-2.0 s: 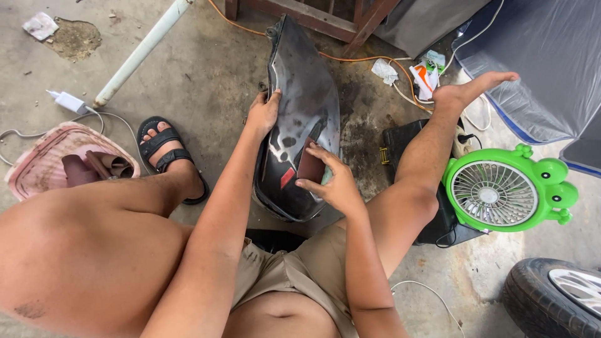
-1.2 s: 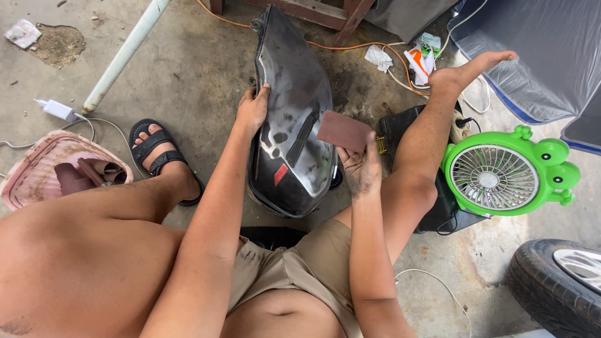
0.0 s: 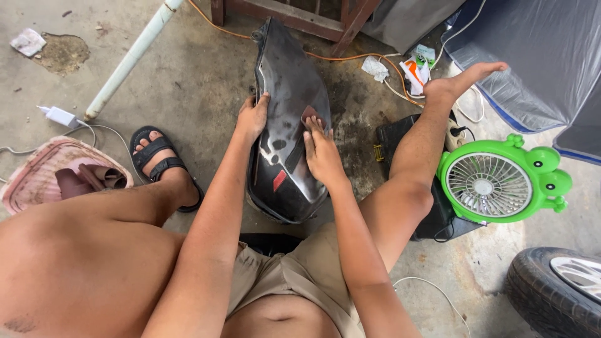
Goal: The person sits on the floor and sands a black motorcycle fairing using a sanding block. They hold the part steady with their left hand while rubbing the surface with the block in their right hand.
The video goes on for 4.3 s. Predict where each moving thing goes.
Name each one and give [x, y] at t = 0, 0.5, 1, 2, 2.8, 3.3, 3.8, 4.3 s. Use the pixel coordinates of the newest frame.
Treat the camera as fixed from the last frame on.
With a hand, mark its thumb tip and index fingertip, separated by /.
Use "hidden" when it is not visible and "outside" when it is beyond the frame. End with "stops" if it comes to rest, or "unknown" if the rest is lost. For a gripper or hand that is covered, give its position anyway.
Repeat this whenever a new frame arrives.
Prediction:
reddish-brown sanding block: [312, 123] [304, 129] [296, 142] [282, 159] [297, 139] [297, 140] [286, 148] [289, 157]
right hand: [306, 134]/[307, 117] [293, 140]/[296, 124] [288, 153]/[289, 138] [272, 181]/[275, 155] [273, 155]/[291, 130] [279, 157]/[293, 130] [270, 168]/[280, 139] [269, 190]/[283, 154]

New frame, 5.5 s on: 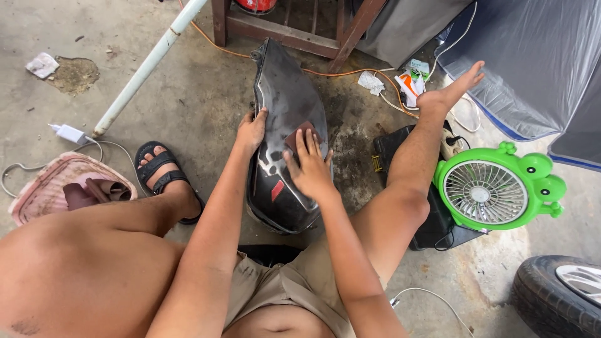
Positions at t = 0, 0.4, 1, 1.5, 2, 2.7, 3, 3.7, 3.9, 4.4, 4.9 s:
reddish-brown sanding block: [302, 140] [294, 156] [303, 142] [303, 144] [304, 146] [302, 147] [297, 156] [305, 141] [302, 159] [301, 162] [297, 166]
right hand: [284, 153]/[299, 132] [274, 174]/[289, 147] [286, 157]/[299, 133] [285, 157]/[300, 134] [285, 160]/[298, 138] [278, 169]/[296, 141] [275, 177]/[290, 149] [289, 155]/[302, 133] [278, 184]/[295, 154] [276, 188]/[296, 159] [270, 195]/[291, 164]

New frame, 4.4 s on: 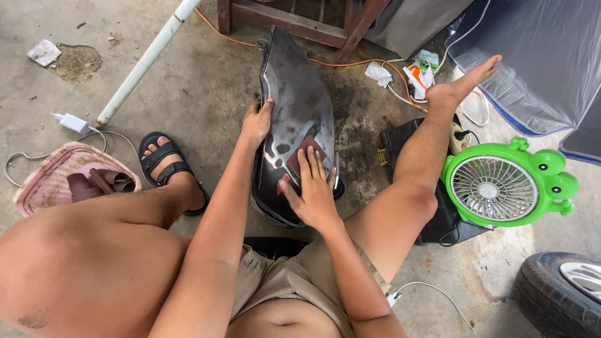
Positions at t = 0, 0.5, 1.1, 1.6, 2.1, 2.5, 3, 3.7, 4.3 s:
reddish-brown sanding block: [306, 155] [302, 159] [305, 152] [310, 144] [312, 139] [302, 159] [305, 156] [308, 139] [292, 170]
right hand: [280, 181]/[301, 151] [274, 189]/[296, 156] [285, 166]/[301, 147] [286, 153]/[303, 134] [286, 145]/[305, 127] [277, 177]/[294, 150] [284, 169]/[299, 145] [286, 149]/[303, 128] [261, 194]/[285, 159]

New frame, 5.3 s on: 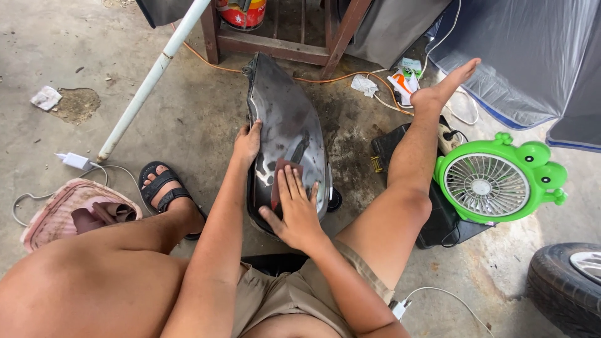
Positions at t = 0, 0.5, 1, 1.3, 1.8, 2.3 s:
reddish-brown sanding block: [286, 181] [287, 178] [286, 180] [295, 162] stops
right hand: [261, 209]/[281, 171] [263, 204]/[280, 168] [262, 204]/[279, 170] [266, 181]/[288, 150] [270, 173]/[291, 145] [267, 179]/[290, 152]

